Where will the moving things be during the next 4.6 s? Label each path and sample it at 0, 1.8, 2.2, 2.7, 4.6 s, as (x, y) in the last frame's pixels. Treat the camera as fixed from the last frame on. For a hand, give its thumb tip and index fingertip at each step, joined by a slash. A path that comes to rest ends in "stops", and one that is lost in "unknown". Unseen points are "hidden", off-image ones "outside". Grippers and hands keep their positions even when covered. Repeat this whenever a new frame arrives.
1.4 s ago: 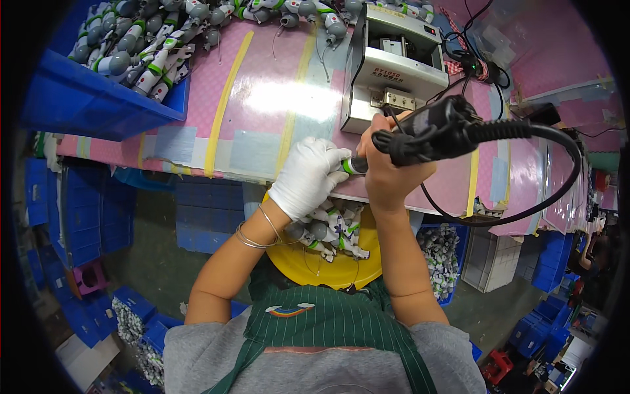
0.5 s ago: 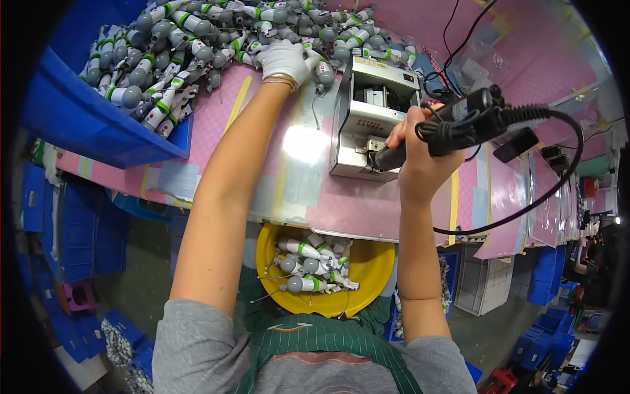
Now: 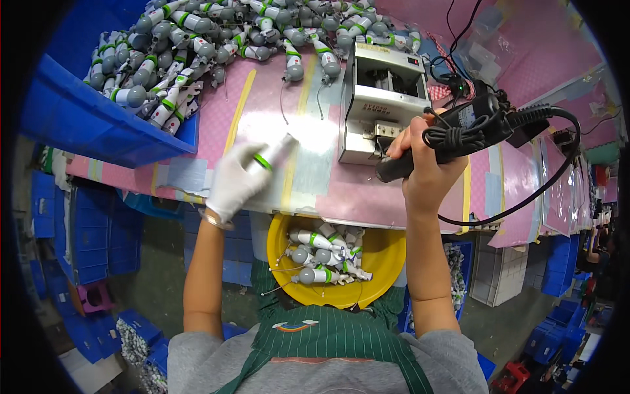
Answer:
black corded electric screwdriver: (451, 136) (441, 157) (465, 163) (475, 137) (420, 170)
white and green toy arm: (264, 161) (347, 231) (336, 231) hidden hidden
white and green toy arm: (326, 57) (326, 57) (326, 57) (326, 57) (348, 191)
left hand: (269, 163)/(263, 146) (341, 240)/(344, 225) (358, 258)/(349, 246) (341, 177)/(345, 158) (344, 202)/(347, 182)
right hand: (414, 124)/(421, 114) (406, 147)/(413, 134) (439, 146)/(441, 133) (443, 120)/(449, 105) (376, 159)/(387, 153)

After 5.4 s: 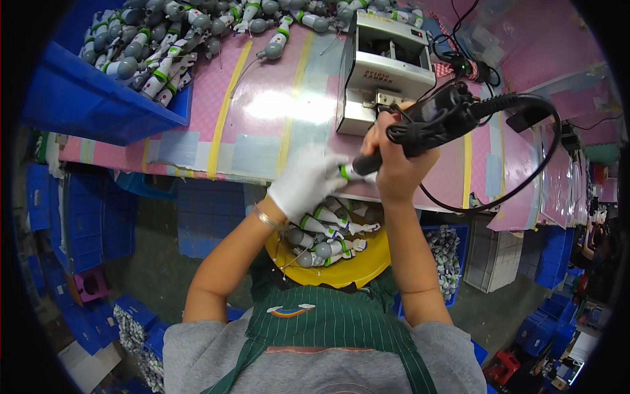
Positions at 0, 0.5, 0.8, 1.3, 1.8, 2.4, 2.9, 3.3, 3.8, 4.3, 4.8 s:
black corded electric screwdriver: (421, 128) (476, 86) (460, 78) (439, 116) (422, 135) (413, 130) (483, 118) (475, 89) (464, 90) (466, 115) (450, 121)
white and green toy arm: (345, 172) (314, 225) (314, 225) (314, 225) (314, 225) (314, 225) hidden hidden hidden hidden hidden
white and green toy arm: (279, 39) (280, 29) (277, 72) (344, 166) (346, 163) (342, 162) (339, 233) stops
white and green toy arm: hidden hidden hidden hidden hidden hidden hidden (168, 69) (249, 105) (286, 108) (300, 141)
left hand: (341, 184)/(344, 164) (298, 43)/(290, 23) (277, 75)/(271, 67) (334, 178)/(341, 155) (340, 176)/(343, 155) (340, 175)/(342, 153) (328, 185)/(330, 162) (179, 49)/(180, 45) (262, 114)/(271, 112) (289, 118)/(291, 102) (290, 163)/(292, 134)
right hand: (380, 121)/(392, 110) (441, 63)/(452, 60) (417, 59)/(429, 59) (397, 104)/(415, 87) (376, 126)/(394, 112) (372, 122)/(383, 120) (456, 92)/(468, 83) (438, 67)/(448, 63) (429, 69)/(442, 65) (439, 97)/(445, 90) (416, 106)/(425, 92)

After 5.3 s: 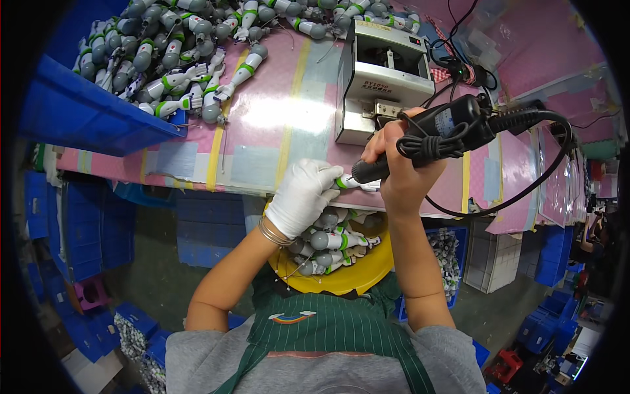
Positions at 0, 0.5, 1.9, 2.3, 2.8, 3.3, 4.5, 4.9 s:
black corded electric screwdriver: (429, 138) (420, 154) (481, 136) (461, 91) (444, 121) (429, 143) (486, 103) (462, 86)
white and green toy arm: (342, 182) (343, 180) hidden (328, 232) hidden hidden hidden hidden
white and green toy arm: (244, 71) (244, 71) (244, 71) (243, 58) (351, 177) (353, 176) (340, 276) (340, 276)
left hand: (332, 194)/(341, 171) (335, 191)/(341, 172) (330, 254)/(346, 231) (254, 64)/(266, 58) (340, 190)/(347, 170) (345, 189)/(348, 167) (234, 102)/(214, 89) (220, 107)/(215, 104)
right hand: (385, 129)/(401, 112) (377, 144)/(386, 138) (462, 112)/(463, 102) (422, 74)/(435, 69) (406, 110)/(418, 96) (380, 138)/(399, 121) (457, 75)/(465, 71) (422, 67)/(432, 66)

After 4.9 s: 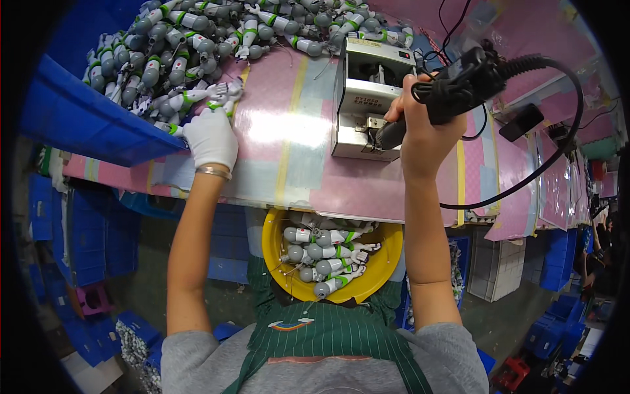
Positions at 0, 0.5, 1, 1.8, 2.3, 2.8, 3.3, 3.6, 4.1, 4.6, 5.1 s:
black corded electric screwdriver: (445, 97) (428, 143) (410, 155) (405, 151) (441, 102) (427, 132) (411, 153) (410, 158) (404, 148) (465, 99) (442, 110)
white and green toy arm: (222, 112) (335, 191) (339, 191) (341, 192) (337, 265) stops
white and green toy arm: (205, 102) (205, 102) (205, 102) (205, 102) (258, 130) (339, 191) (342, 190) (343, 190) (341, 187) (345, 241) (345, 241)
white and green toy arm: (171, 129) (171, 129) (171, 129) (171, 129) (171, 129) (171, 129) (171, 129) (171, 129) (171, 129) (185, 141) (300, 179)
left hand: (223, 123)/(218, 120) (327, 202)/(330, 178) (334, 202)/(339, 181) (336, 201)/(338, 181) (256, 133)/(258, 112) (334, 201)/(339, 182) (340, 199)/(340, 182) (340, 199)/(340, 182) (338, 198)/(338, 180) (188, 131)/(185, 130) (299, 182)/(299, 166)
right hand: (406, 81)/(416, 80) (393, 131)/(404, 121) (371, 148)/(378, 152) (364, 143)/(375, 140) (407, 85)/(419, 87) (387, 124)/(401, 110) (372, 148)/(384, 142) (358, 155)/(378, 142) (368, 139)/(377, 136) (427, 78)/(436, 74) (405, 94)/(416, 87)

